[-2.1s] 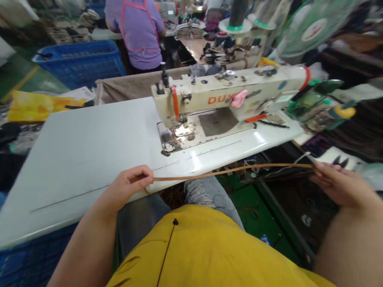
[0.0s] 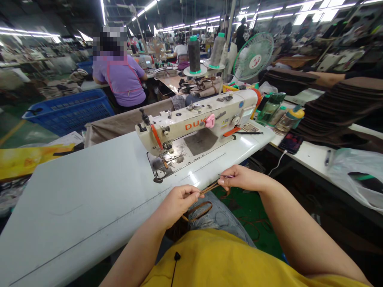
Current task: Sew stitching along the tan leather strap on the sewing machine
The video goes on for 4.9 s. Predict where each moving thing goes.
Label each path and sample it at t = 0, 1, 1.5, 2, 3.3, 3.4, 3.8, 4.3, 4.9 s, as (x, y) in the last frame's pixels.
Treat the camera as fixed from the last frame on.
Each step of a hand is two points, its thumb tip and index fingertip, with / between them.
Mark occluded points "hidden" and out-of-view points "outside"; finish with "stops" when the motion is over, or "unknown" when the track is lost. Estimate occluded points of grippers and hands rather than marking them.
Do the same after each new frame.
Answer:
tan leather strap: (209, 189) (181, 186) (174, 188) (180, 197) (211, 190) (210, 189) (213, 188) (215, 191) (206, 197)
pink thread snips: (227, 176) (249, 168) (250, 172) (251, 170) (240, 182) (239, 181) (249, 173) (249, 170) (237, 173)
left hand: (203, 192)/(202, 198) (132, 196)/(134, 196) (115, 195)/(114, 208) unknown
right hand: (217, 183)/(228, 190) (241, 179)/(242, 180) (242, 179)/(245, 186) (242, 178)/(237, 183) (230, 192)/(231, 194) (230, 190)/(231, 192) (237, 178)/(241, 181) (239, 173)/(241, 176) (232, 176)/(230, 173)

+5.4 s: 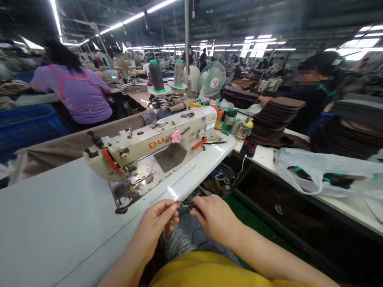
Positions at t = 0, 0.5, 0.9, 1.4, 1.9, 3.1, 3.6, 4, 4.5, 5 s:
tan leather strap: (168, 226) (180, 214) (183, 214) (192, 211) (193, 207) (127, 228) (124, 231) (115, 225) (112, 225) (121, 232)
pink thread snips: (189, 205) (187, 204) (191, 201) (200, 195) (209, 199) (167, 172) stops
left hand: (180, 204)/(179, 207) (182, 210)/(181, 220) (188, 209)/(186, 216) (199, 206)/(194, 214) (196, 200)/(198, 205) (126, 217)/(127, 214) (118, 222)/(118, 220) (102, 221)/(108, 225) (105, 218)/(109, 223) (110, 218)/(114, 221)
right hand: (193, 211)/(197, 211) (188, 210)/(193, 210) (191, 205)/(197, 210) (201, 197)/(207, 204) (201, 209)/(202, 210) (168, 174)/(166, 173) (123, 231)/(123, 227) (121, 224)/(124, 222) (118, 224)/(114, 226) (120, 221)/(118, 228)

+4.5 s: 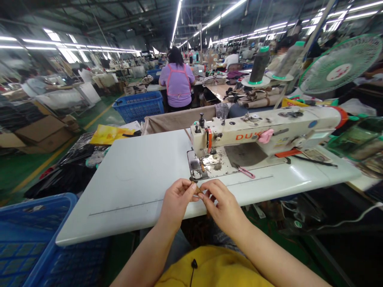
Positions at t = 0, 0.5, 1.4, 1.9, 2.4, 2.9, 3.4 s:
tan leather strap: (199, 191) (203, 200) (235, 198) (253, 205) (284, 224) (235, 224) (232, 217)
left hand: (199, 183)/(195, 188) (200, 186)/(198, 189) (205, 213)/(204, 220) (205, 215)/(203, 224) (200, 222)/(200, 228) (222, 223)/(222, 227) (218, 211)/(215, 217)
right hand: (203, 193)/(200, 193) (203, 192)/(200, 196) (268, 168)/(268, 173) (317, 182)/(318, 184) outside (243, 206)/(237, 203) (247, 178)/(243, 174)

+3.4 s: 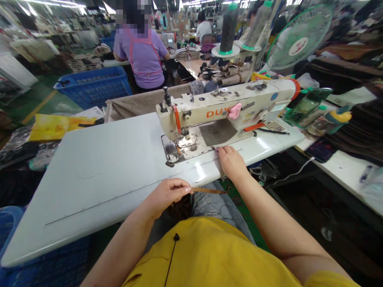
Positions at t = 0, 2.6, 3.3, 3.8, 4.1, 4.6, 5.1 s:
tan leather strap: (206, 191) (185, 184) (180, 175) (189, 169) (195, 169) (195, 169) (193, 172)
left hand: (192, 188)/(191, 194) (187, 172)/(185, 170) (181, 165)/(181, 167) (174, 157)/(179, 151) (175, 157)/(180, 150) (175, 156)/(180, 149) (178, 156)/(179, 147)

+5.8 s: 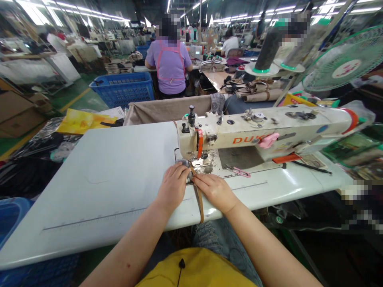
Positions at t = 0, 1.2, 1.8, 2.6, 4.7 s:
tan leather strap: (199, 201) (198, 199) (198, 200) (204, 209) (197, 173)
left hand: (184, 177)/(191, 169) (185, 178)/(193, 169) (184, 176)/(190, 170) (209, 237)/(214, 243) unknown
right hand: (198, 185)/(192, 179) (195, 183)/(191, 178) (194, 183)/(189, 176) (195, 188)/(190, 182) (196, 190)/(197, 188)

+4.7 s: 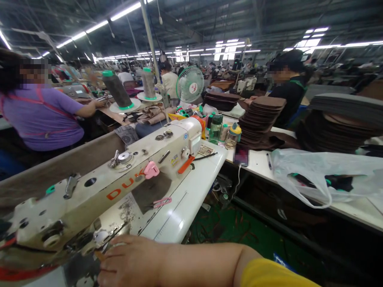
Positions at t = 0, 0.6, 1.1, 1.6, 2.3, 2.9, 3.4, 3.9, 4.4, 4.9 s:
tan leather strap: (99, 256) (102, 254) outside outside outside outside outside outside outside (120, 279)
right hand: outside/(109, 275) outside/(111, 275) (100, 279)/(96, 275) (93, 286)/(84, 284) (94, 286)/(81, 286) (92, 286)/(78, 286) (93, 283)/(78, 286) (93, 282)/(78, 283) (95, 281)/(82, 282) (96, 280)/(77, 286)

